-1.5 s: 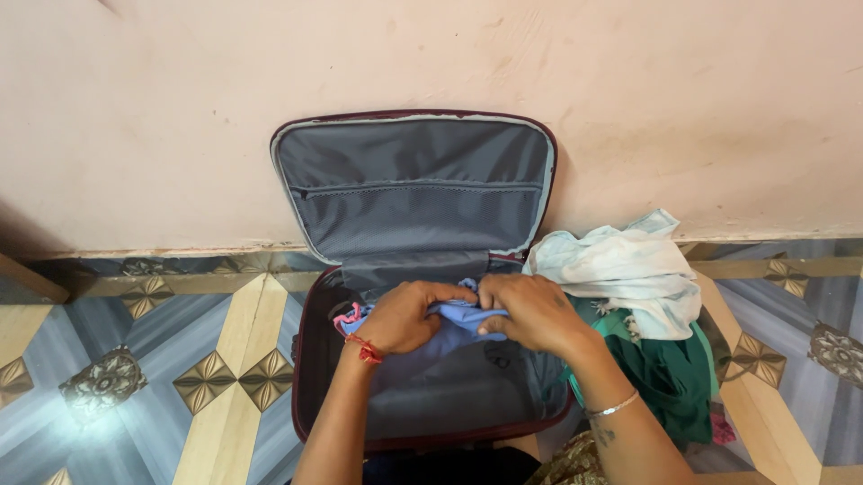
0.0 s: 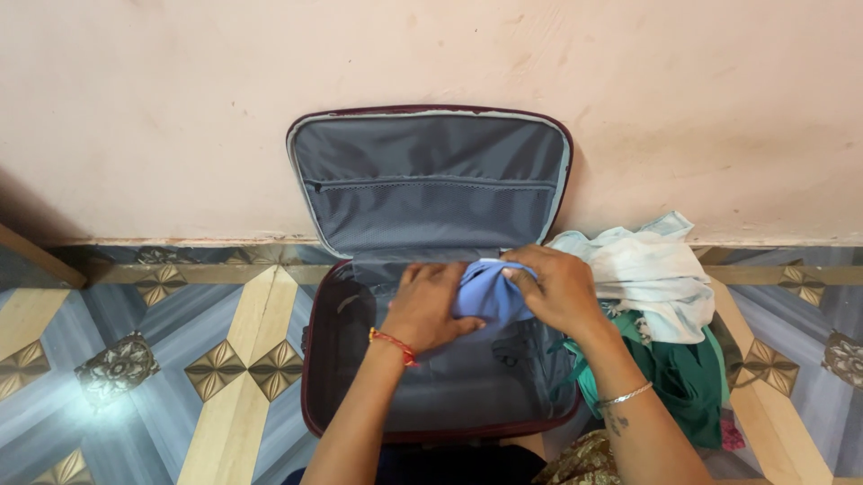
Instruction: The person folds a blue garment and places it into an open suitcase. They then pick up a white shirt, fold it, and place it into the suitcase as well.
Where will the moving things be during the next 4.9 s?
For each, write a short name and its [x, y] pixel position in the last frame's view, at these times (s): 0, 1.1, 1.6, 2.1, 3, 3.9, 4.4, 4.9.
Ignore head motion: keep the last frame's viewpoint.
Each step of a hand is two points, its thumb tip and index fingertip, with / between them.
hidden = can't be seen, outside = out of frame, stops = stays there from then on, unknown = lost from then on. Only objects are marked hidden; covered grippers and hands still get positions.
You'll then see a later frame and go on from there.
blue garment: [483, 296] [440, 239] [426, 315] [377, 367] [389, 373] [381, 370] [379, 365] [373, 369]
left hand: [478, 324]/[466, 268] [413, 253]/[407, 238] [388, 333]/[388, 319] [358, 354]/[343, 356] [358, 366]/[346, 360] [398, 418]/[367, 374] [377, 382]/[376, 351] [393, 413]/[400, 372]
right hand: [506, 269]/[504, 258] [471, 326]/[471, 313] [480, 328]/[477, 319] [462, 335]/[459, 328] [448, 356]/[445, 344] [469, 412]/[444, 398] [474, 407]/[459, 371] [476, 397]/[463, 361]

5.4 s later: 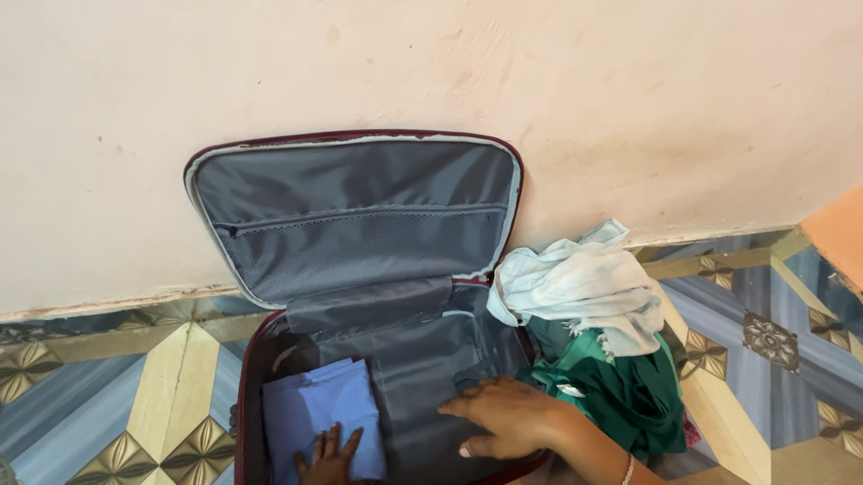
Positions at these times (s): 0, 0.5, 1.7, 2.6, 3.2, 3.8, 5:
white collared shirt: [580, 287] [580, 287] [580, 287] [614, 296] [593, 314] [535, 326] [442, 405]
left hand: [366, 481]/[357, 427] [352, 469]/[352, 432] [397, 435]/[392, 406] [478, 432]/[478, 393] [493, 392]/[469, 315] [425, 326]/[418, 296] [480, 347]/[470, 305]
right hand: [468, 456]/[443, 410] [467, 460]/[440, 415] [504, 362]/[507, 324] [527, 335]/[533, 318] [512, 349]/[532, 348] [477, 380]/[483, 315] [469, 373]/[445, 353]

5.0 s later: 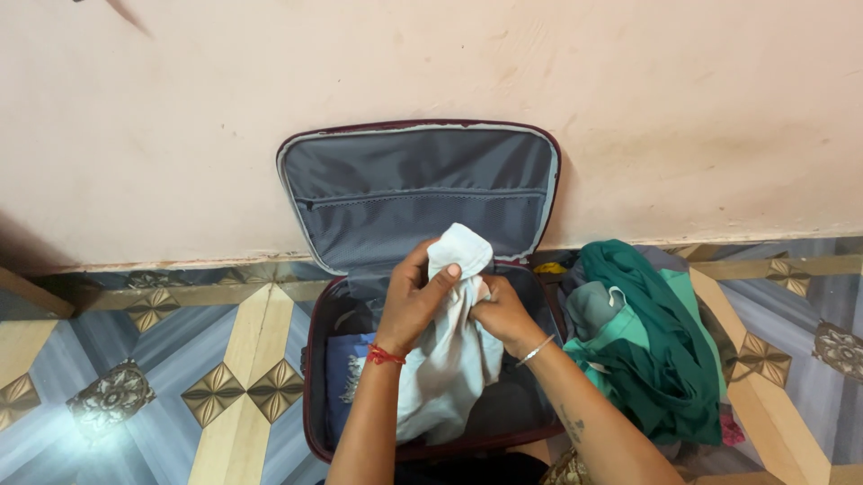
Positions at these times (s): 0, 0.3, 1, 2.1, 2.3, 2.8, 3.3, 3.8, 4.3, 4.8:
white collared shirt: [449, 337] [450, 332] [494, 320] [491, 301] [465, 289] [452, 320] [447, 319] [464, 296] [466, 320] [466, 333]
left hand: [458, 266]/[459, 240] [471, 280]/[463, 254] [445, 356]/[440, 312] [427, 289]/[426, 282] [380, 248]/[376, 240] [413, 252]/[409, 253] [407, 247]/[414, 237] [408, 257]/[402, 231] [409, 269]/[414, 249] [416, 284]/[400, 278]
right hand: [470, 310]/[452, 292] [486, 294]/[469, 275] [549, 261]/[528, 237] [582, 244]/[557, 220] [560, 239]/[546, 228] [527, 289]/[505, 274] [493, 343]/[483, 320] [531, 242]/[526, 238] [522, 247]/[517, 247] [488, 305]/[475, 263]

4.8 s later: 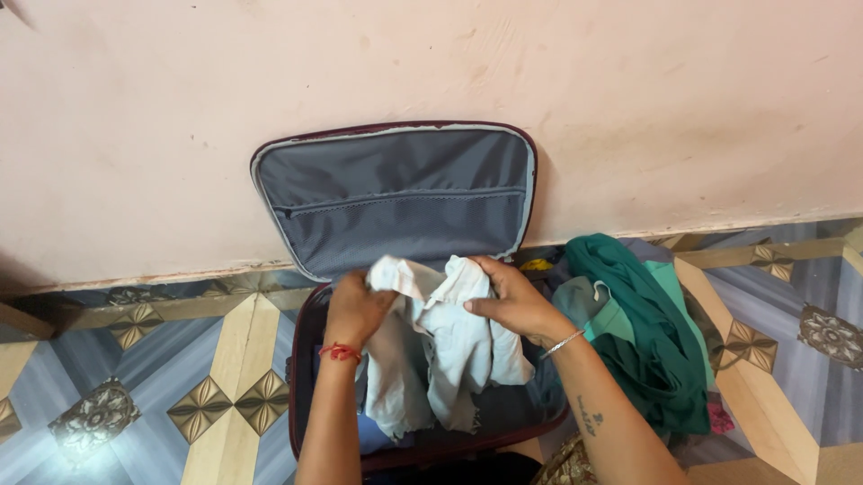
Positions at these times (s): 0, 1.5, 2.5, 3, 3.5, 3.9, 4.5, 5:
white collared shirt: [445, 337] [453, 326] [442, 311] [449, 328] [456, 321] [451, 318] [457, 317] [462, 319]
left hand: [397, 289]/[381, 283] [410, 288]/[396, 228] [357, 255]/[353, 233] [365, 264]/[367, 252] [387, 251]/[382, 231] [429, 285]/[412, 214] [440, 293]/[459, 254] [450, 301]/[451, 267]
right hand: [469, 307]/[455, 265] [500, 263]/[479, 242] [503, 241]/[509, 234] [515, 250]/[490, 257] [488, 253]/[473, 252] [448, 297]/[447, 251] [467, 287]/[455, 269] [509, 267]/[493, 243]

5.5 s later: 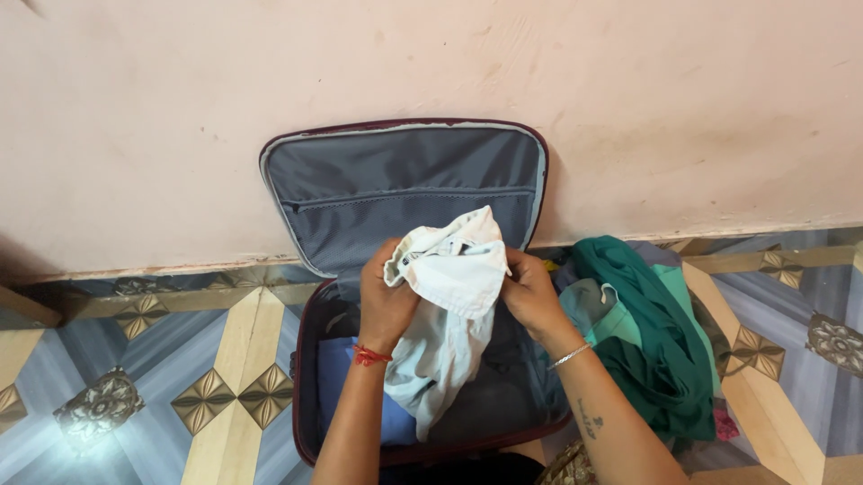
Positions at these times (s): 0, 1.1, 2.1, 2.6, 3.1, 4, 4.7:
white collared shirt: [448, 307] [467, 313] [490, 312] [464, 304] [446, 294] [472, 290] [501, 323]
left hand: [430, 267]/[428, 244] [428, 266]/[439, 263] [468, 346]/[444, 298] [385, 264]/[387, 255] [360, 240]/[362, 229] [363, 268]/[368, 255] [480, 312]/[455, 295]
right hand: [485, 271]/[475, 258] [505, 260]/[492, 240] [550, 237]/[529, 235] [527, 246]/[513, 252] [538, 259]/[533, 239] [573, 229]/[573, 224] [590, 237]/[563, 227]

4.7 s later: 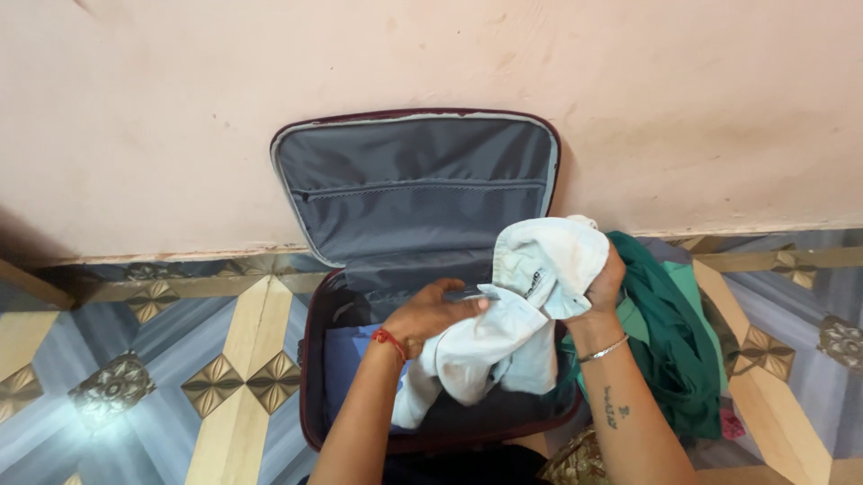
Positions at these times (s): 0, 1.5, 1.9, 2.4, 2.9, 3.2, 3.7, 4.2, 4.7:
white collared shirt: [506, 317] [501, 289] [510, 296] [486, 311] [464, 299] [460, 299] [464, 304] [466, 307] [462, 318]
left hand: [484, 305]/[460, 288] [442, 279]/[462, 274] [470, 339]/[477, 303] [458, 312]/[443, 285] [414, 280]/[418, 263] [419, 298]/[418, 270] [400, 269]/[398, 251] [431, 302]/[429, 267] [406, 273]/[406, 258]
right hand: [597, 232]/[570, 221] [596, 224]/[567, 206] [601, 234]/[572, 216] [592, 232]/[568, 225] [564, 235]/[555, 219] [568, 244]/[557, 237] [519, 284]/[528, 269] [526, 271]/[550, 263] [504, 291]/[515, 273]

